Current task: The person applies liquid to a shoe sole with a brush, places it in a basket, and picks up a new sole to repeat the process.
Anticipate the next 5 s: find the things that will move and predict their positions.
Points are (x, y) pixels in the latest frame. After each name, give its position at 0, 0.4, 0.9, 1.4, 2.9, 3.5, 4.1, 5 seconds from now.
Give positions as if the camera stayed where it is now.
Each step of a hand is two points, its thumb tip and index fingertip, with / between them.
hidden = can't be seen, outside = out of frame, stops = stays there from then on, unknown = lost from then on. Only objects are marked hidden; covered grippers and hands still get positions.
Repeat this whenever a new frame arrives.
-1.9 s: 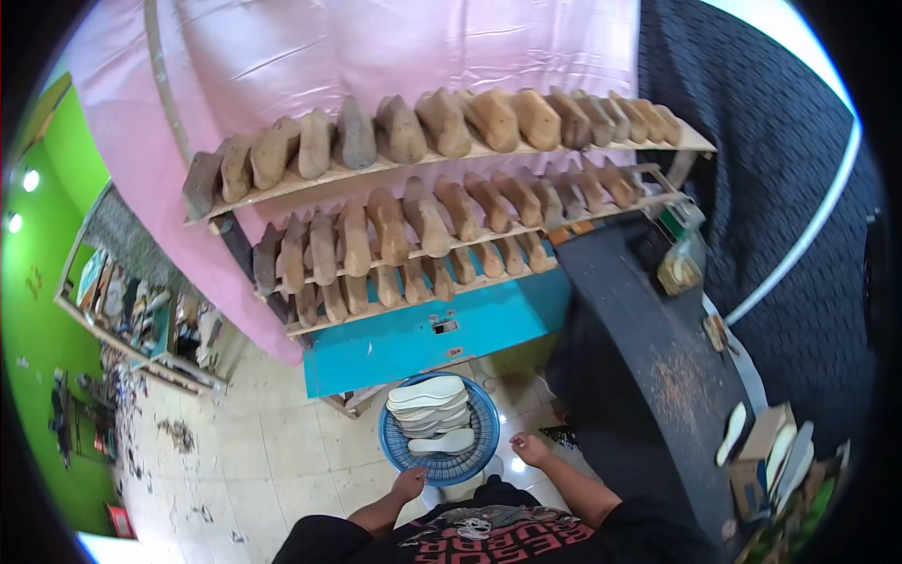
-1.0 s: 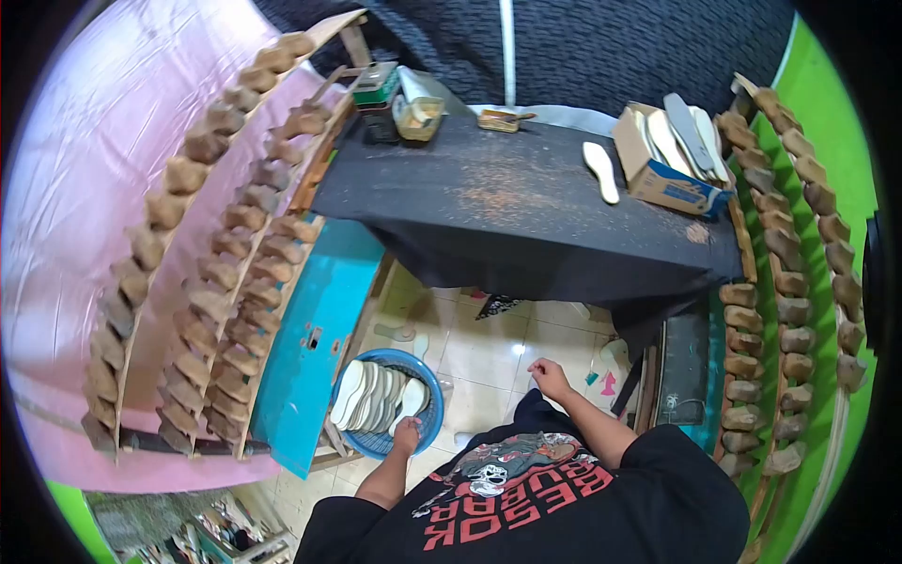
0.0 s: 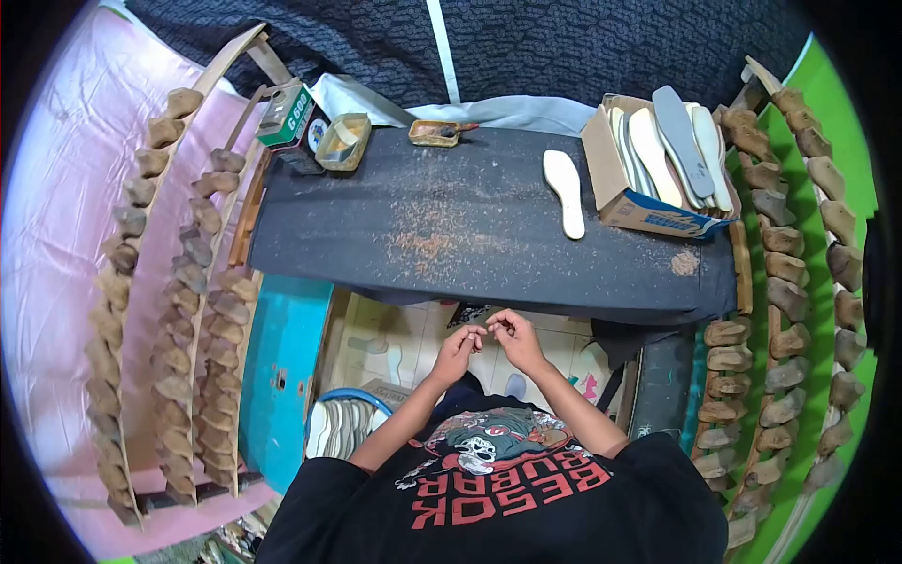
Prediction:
brown and white shoe sole: (567, 192) (567, 192) (567, 192) (563, 185) (482, 187) (454, 198) (451, 198) (458, 188)
brush with orange handle: (454, 128) (454, 128) (454, 128) (454, 128) (454, 128) (454, 128) (444, 127) (460, 107)
left hand: (473, 335)/(484, 334) (442, 240)/(452, 239) (522, 204)/(524, 188) (553, 192)/(545, 177) (454, 161)/(482, 168) (427, 181)/(458, 186) (424, 182)/(454, 187) (432, 172)/(459, 176)
right hand: (496, 325)/(491, 323) (488, 258)/(483, 255) (562, 227)/(565, 213) (561, 221)/(571, 201) (496, 184)/(493, 185) (469, 149)/(474, 152) (445, 114)/(443, 119) (461, 100)/(465, 103)

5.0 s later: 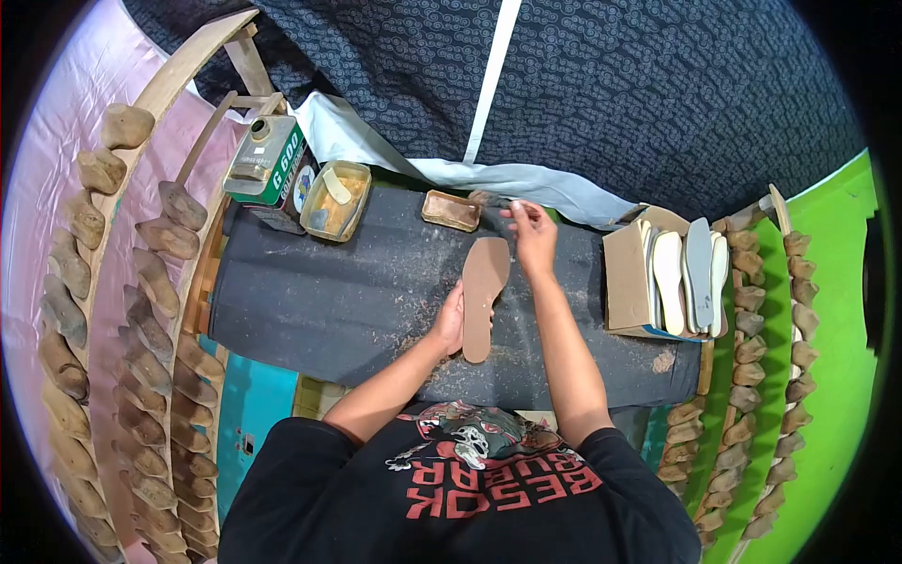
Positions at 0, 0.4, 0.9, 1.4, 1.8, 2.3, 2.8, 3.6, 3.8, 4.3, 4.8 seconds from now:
brown and white shoe sole: (481, 296) (491, 284) (502, 292) (506, 292) (507, 290) (505, 292) (503, 293) (447, 302) (437, 304) (469, 293) (489, 282)
brush with orange handle: (506, 206) (542, 241) (562, 250) (572, 263) (584, 250) (569, 256) (566, 253) (468, 212) (473, 213) (552, 237) (551, 294)
left hand: (460, 280)/(489, 289) (470, 265)/(501, 277) (484, 276)/(506, 289) (487, 275)/(510, 289) (489, 273)/(512, 286) (488, 275)/(510, 287) (482, 276)/(514, 292) (423, 291)/(457, 297) (412, 294)/(447, 299) (448, 279)/(483, 289) (469, 265)/(504, 274)
right hand: (515, 204)/(513, 203) (564, 240)/(556, 238) (583, 247)/(578, 248) (588, 259)/(585, 261) (599, 249)/(599, 251) (591, 252)/(589, 255) (589, 251)/(585, 251) (470, 202)/(473, 202) (475, 206)/(479, 207) (563, 243)/(570, 236) (565, 293)/(568, 288)

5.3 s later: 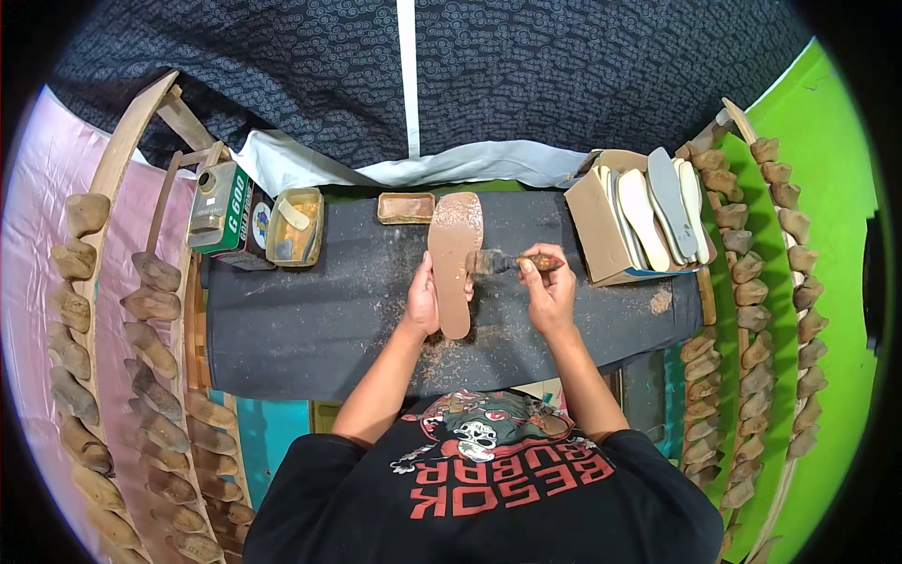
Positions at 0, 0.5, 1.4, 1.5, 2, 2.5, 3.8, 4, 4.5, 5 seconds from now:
brown and white shoe sole: (451, 264) (452, 261) (461, 267) (465, 269) (468, 272) (463, 265) (420, 285) (400, 291) (407, 285) (409, 279)
brush with orange handle: (513, 262) (511, 264) (496, 263) (507, 236) (509, 221) (525, 230) (454, 195) (424, 202) (436, 198) (471, 191)
left hand: (426, 252)/(462, 252) (426, 248)/(465, 251) (436, 256)/(471, 258) (439, 257)/(475, 261) (445, 261)/(481, 268) (438, 254)/(476, 258) (396, 280)/(436, 280) (372, 288)/(411, 283) (380, 281)/(419, 279) (385, 273)/(420, 269)
right hand: (524, 261)/(529, 252) (523, 260)/(528, 253) (510, 253)/(512, 249) (517, 230)/(519, 228) (516, 219)/(519, 217) (537, 228)/(541, 225) (461, 183)/(460, 188) (425, 188)/(426, 193) (437, 190)/(442, 188) (486, 182)/(482, 185)

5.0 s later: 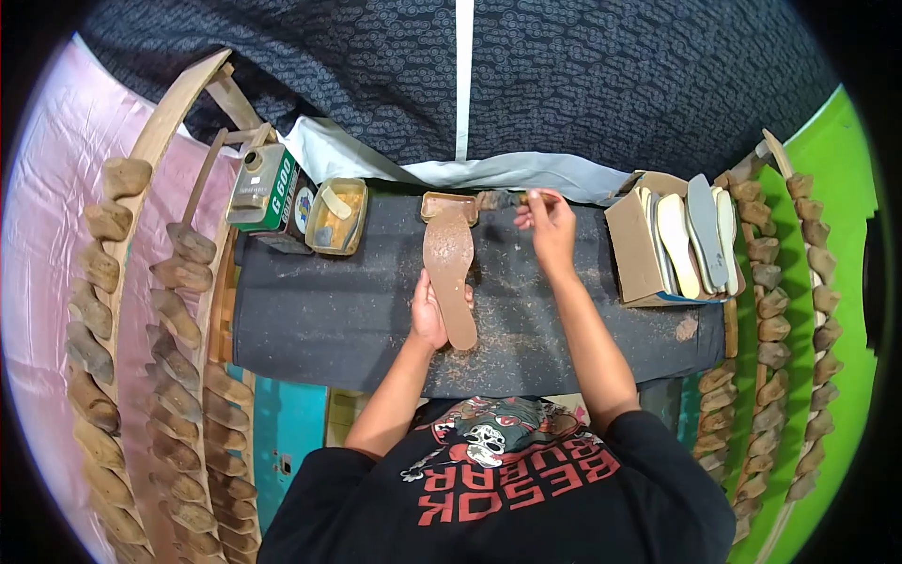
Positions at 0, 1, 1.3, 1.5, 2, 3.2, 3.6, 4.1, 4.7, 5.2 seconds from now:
brown and white shoe sole: (448, 279) (489, 258) (483, 259) (492, 267) (483, 269) (475, 266) (474, 263) (470, 261) (419, 265) (417, 271)
brush with orange handle: (517, 199) (530, 250) (518, 277) (531, 237) (514, 236) (499, 273) (503, 266) (544, 245) (467, 204) (493, 200)
left hand: (425, 270)/(459, 270) (459, 240)/(499, 245) (450, 236)/(492, 234) (459, 245)/(503, 248) (445, 247)/(491, 245) (430, 246)/(478, 242) (441, 247)/(482, 247) (444, 248)/(481, 252) (396, 259)/(427, 252) (395, 265)/(424, 257)
right hand: (533, 191)/(528, 194) (553, 247)/(549, 243) (533, 270)/(529, 268) (542, 234)/(540, 231) (526, 232)/(523, 232) (510, 266)/(511, 261) (519, 261)/(519, 256) (558, 237)/(556, 236) (471, 191)/(474, 198) (499, 192)/(498, 197)

